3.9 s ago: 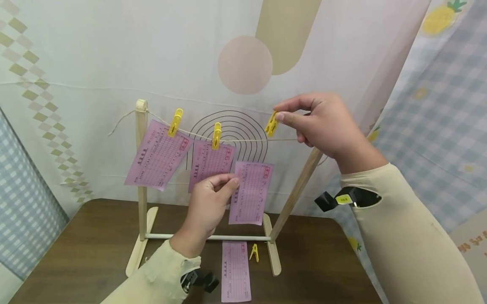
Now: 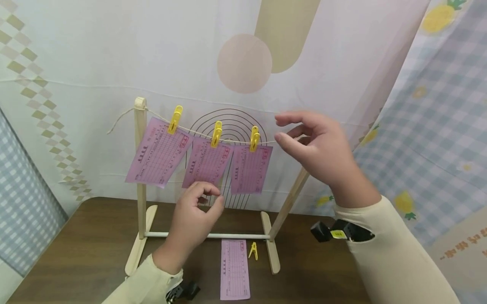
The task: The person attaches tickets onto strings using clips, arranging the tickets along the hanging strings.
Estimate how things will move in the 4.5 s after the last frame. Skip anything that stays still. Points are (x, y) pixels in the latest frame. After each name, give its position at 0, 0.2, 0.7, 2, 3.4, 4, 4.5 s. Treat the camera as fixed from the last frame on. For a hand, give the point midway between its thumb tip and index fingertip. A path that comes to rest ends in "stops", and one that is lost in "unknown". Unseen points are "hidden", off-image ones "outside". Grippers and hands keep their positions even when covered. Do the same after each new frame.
left hand: (224, 198) (224, 203) (220, 212) (223, 237) (225, 254) (225, 253) (224, 258)
right hand: (277, 129) (283, 140) (280, 182) (258, 236) (252, 250) (254, 254) (259, 247)

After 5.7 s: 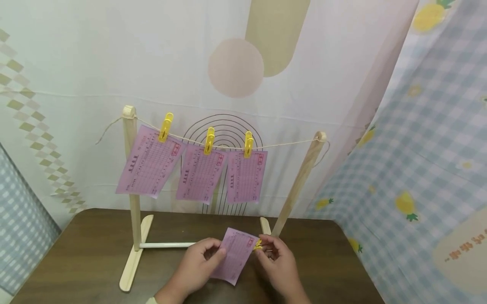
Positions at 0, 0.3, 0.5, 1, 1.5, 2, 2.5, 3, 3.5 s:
pink paper ticket: (234, 256) (238, 249) (242, 242) (243, 221) (253, 210) (264, 202) (273, 194) (279, 186) (282, 184)
yellow clip: (259, 245) (263, 239) (268, 230) (280, 206) (292, 181) (296, 158) (297, 136) (294, 132) (291, 141)
left hand: (229, 250) (232, 244) (235, 236) (236, 216) (246, 207) (257, 199) (266, 189) (272, 182) (275, 180)
right hand: (259, 243) (265, 236) (271, 229) (286, 204) (298, 179) (303, 153) (304, 130) (300, 124) (297, 131)

